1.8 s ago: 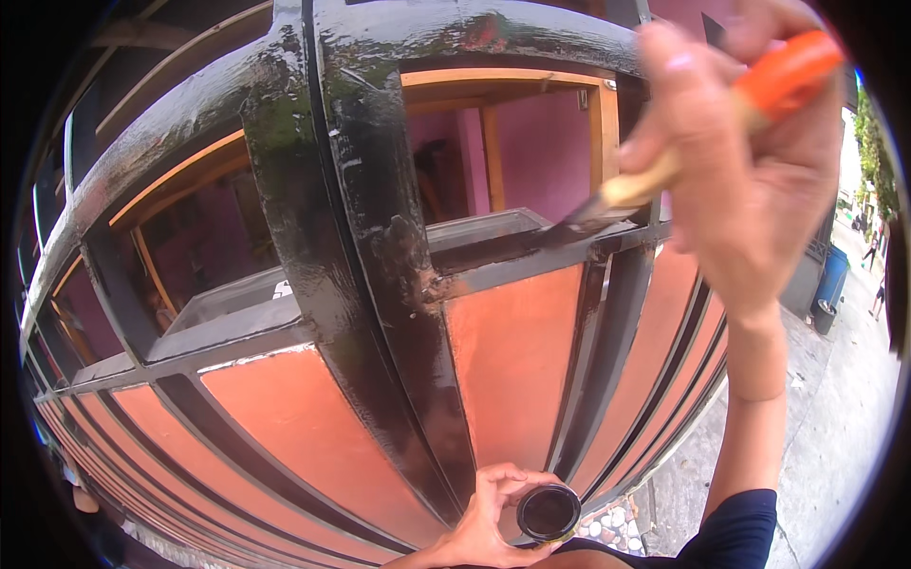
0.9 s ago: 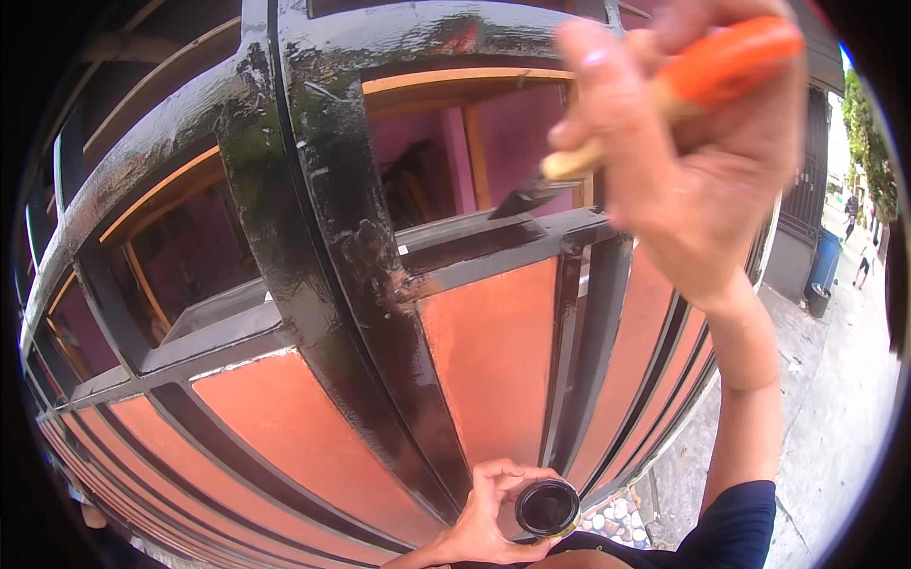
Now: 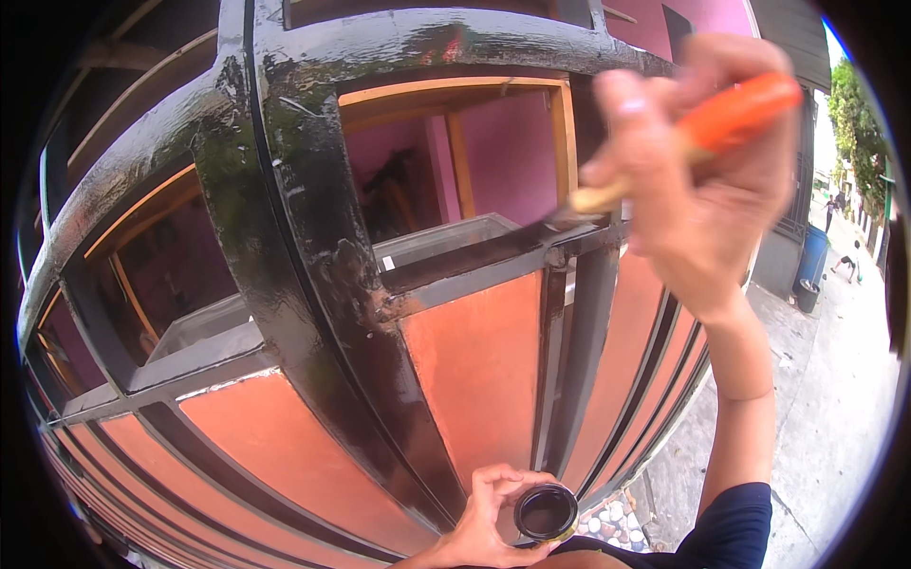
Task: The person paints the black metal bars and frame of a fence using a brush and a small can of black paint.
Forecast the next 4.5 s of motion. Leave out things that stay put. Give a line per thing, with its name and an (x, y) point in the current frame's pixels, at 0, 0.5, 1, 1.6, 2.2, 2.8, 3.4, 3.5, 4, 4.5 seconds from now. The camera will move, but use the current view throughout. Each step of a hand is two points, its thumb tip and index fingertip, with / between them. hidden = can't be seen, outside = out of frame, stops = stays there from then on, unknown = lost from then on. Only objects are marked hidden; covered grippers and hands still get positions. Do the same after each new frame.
wooden paintbrush with orange handle tip: (641, 178) (718, 195) (638, 152) (676, 138) (649, 146) (682, 111) (597, 150) (646, 138) (605, 110) (680, 477)
small yellow can of black paint: hidden hidden hidden (543, 518) (543, 531) (536, 528) (530, 514) (530, 515) (526, 539) outside
right hand: (617, 89)/(671, 58) (766, 106)/(771, 74) (639, 62)/(682, 49) (699, 48)/(717, 41) (608, 53)/(647, 53) outside (560, 60)/(609, 59) (651, 33)/(687, 50) (628, 4)/(663, 23) (708, 459)/(707, 455)

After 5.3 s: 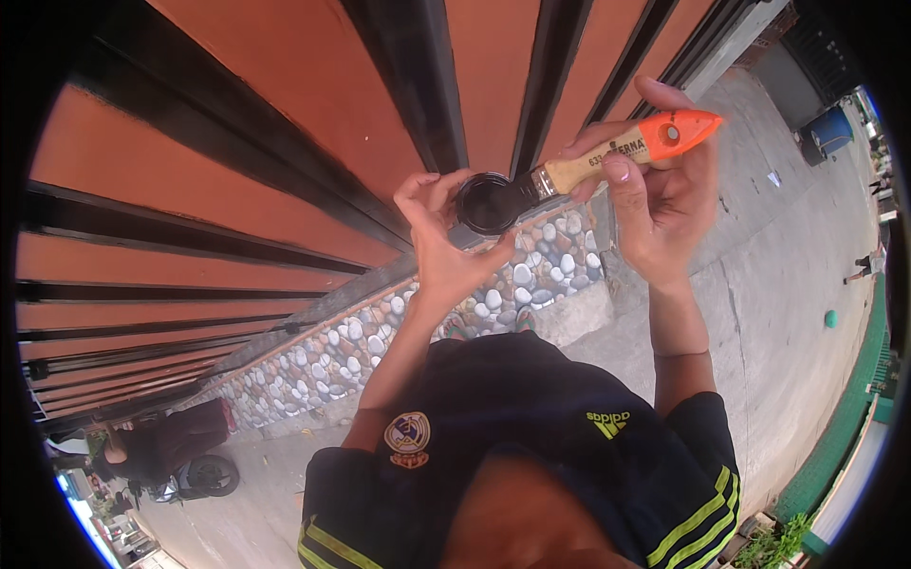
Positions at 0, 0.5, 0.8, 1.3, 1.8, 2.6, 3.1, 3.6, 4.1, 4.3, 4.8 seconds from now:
wooden paintbrush with orange handle tip: (595, 164) (571, 149) (576, 144) (572, 112) outside hidden hidden hidden hidden hidden hidden
small yellow can of black paint: (488, 206) (517, 196) (516, 184) (482, 177) (305, 96) (69, 228) (63, 274) hidden hidden (129, 219) (55, 176)
left hand: (510, 228)/(436, 175) (538, 219)/(467, 169) (539, 203)/(465, 161) (509, 191)/(430, 154) (345, 130)/(230, 74) (71, 252)/(47, 228) (60, 311)/(37, 292) unknown
right hand: (603, 156)/(635, 79) (566, 148)/(576, 80) (569, 146)/(572, 80) (600, 93)/(611, 58) unknown

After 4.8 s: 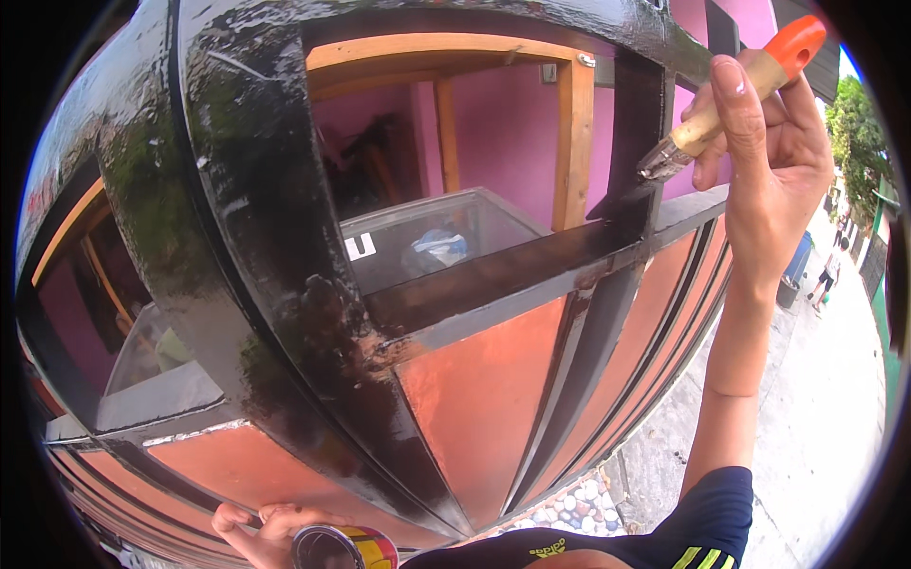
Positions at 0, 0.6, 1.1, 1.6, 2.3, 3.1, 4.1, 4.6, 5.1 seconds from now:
wooden paintbrush with orange handle tip: (697, 131) (699, 152) (707, 174) (792, 219) (771, 268) (766, 259) (739, 325) (767, 361) (747, 305)
small yellow can of black paint: (344, 551) (354, 555) (350, 559) (362, 562) stops
left hand: outside/(239, 496) outside/(250, 499) outside/(248, 496) outside/(257, 502) outside/(262, 506) stops
right hand: (716, 68)/(717, 59) (729, 97)/(717, 75) (744, 118)/(726, 101) (846, 170)/(808, 126) (830, 214)/(799, 163) (865, 197)/(818, 141) (878, 234)/(832, 195) (883, 291)/(837, 222) unknown

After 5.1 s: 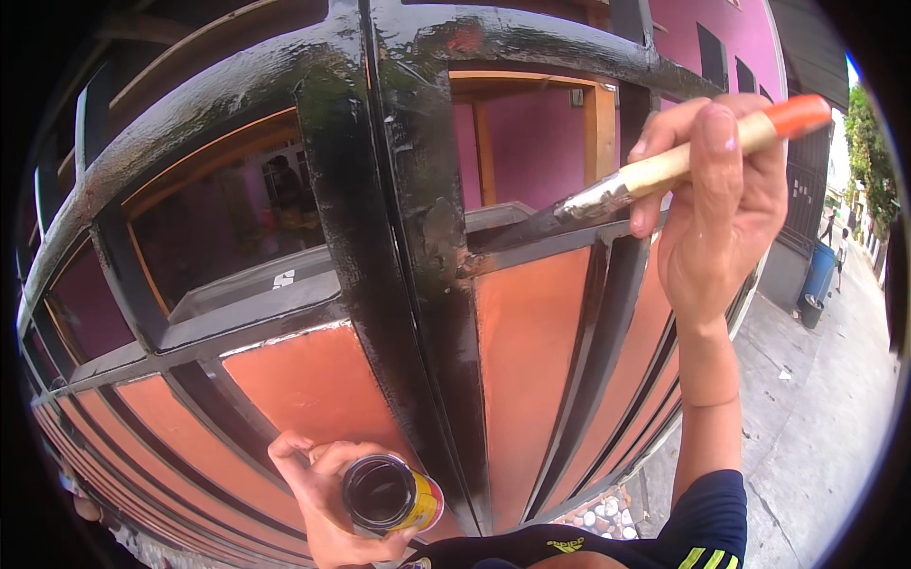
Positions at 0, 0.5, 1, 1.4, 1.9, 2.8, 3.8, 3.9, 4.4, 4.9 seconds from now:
wooden paintbrush with orange handle tip: (648, 176) (555, 113) (556, 393) (650, 102) (621, 267) (674, 265) (650, 292) (628, 291) (634, 297) (705, 326)
left hand: (422, 528)/(309, 432) (416, 512)/(311, 433) (416, 511)/(312, 432) (421, 509)/(316, 423) (426, 513)/(319, 432) (424, 512)/(312, 432) (416, 514)/(305, 426) stops
right hand: (720, 112)/(696, 119) (581, 46)/(587, 46) (525, 455)/(584, 424) (681, 118)/(705, 78) (623, 304)/(684, 246) (779, 274)/(784, 237) (732, 280)/(757, 277) (711, 281)/(741, 279) (701, 298)/(731, 295) (775, 378)/(803, 337)

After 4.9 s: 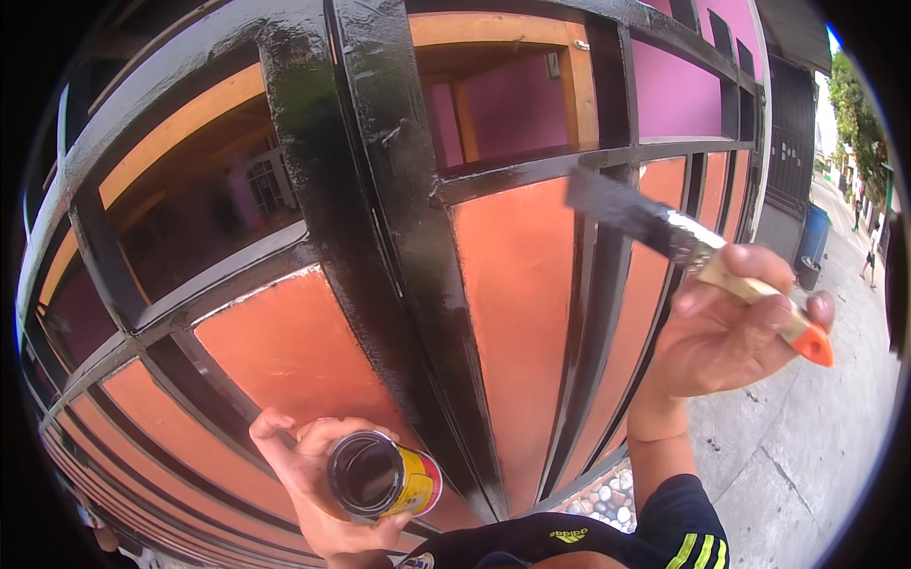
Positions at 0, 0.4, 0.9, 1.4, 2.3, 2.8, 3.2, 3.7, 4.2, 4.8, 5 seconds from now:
wooden paintbrush with orange handle tip: (707, 263) (637, 225) (614, 278) (602, 298) (540, 329) (543, 323) (564, 317) (660, 211) (652, 215) (646, 277) (697, 242)
right hand: (793, 316)/(817, 267) (716, 261)/(740, 221) (702, 322)/(739, 294) (674, 346)/(718, 338) (584, 394)/(634, 421) (608, 390)/(662, 411) (633, 347)/(679, 347) (745, 233)/(756, 210) (725, 231)/(745, 216) (668, 301)/(722, 306) (711, 256)/(750, 276)

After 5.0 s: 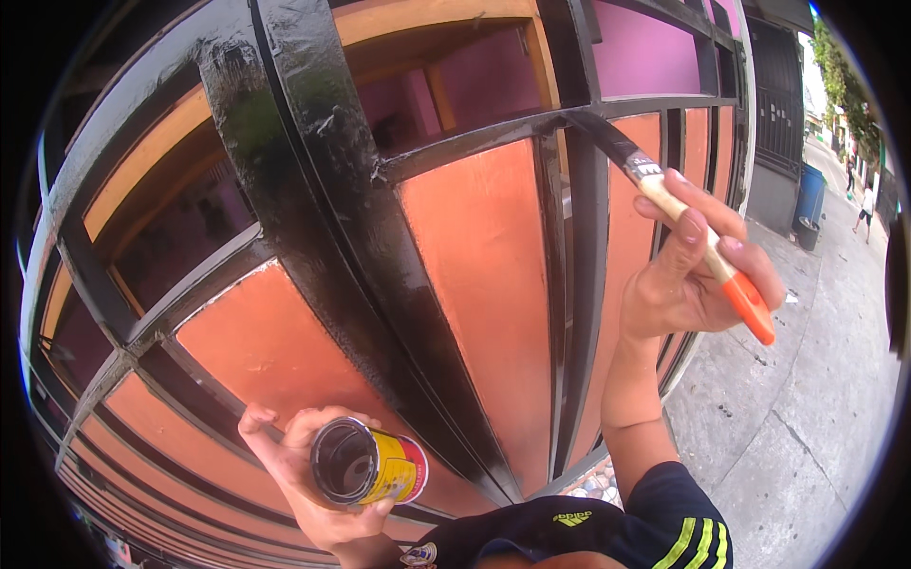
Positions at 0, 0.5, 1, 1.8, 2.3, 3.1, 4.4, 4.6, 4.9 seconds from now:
wooden paintbrush with orange handle tip: (666, 203) (568, 266) (592, 247) (677, 186) (666, 209) (740, 164) (586, 478) (576, 488) (629, 472)
small yellow can of black paint: (367, 464) (369, 466) (369, 469) (361, 464) (350, 458) (338, 450) (542, 492) (545, 497) (572, 493)
left hand: (390, 495)/(270, 400) (393, 498)/(272, 399) (391, 500)/(271, 401) (379, 494)/(259, 394) (366, 487)/(247, 394) (345, 475)/(249, 408) (559, 505)/(497, 473) (563, 511)/(507, 475) (589, 505)/(537, 473)
right hand: (681, 218)/(734, 238) (598, 320)/(678, 301) (605, 269)/(679, 275) (700, 191)/(730, 201) (646, 209)/(711, 209) (753, 164)/(764, 173) (603, 476)/(613, 389) (572, 491)/(575, 442) (628, 472)/(634, 426)

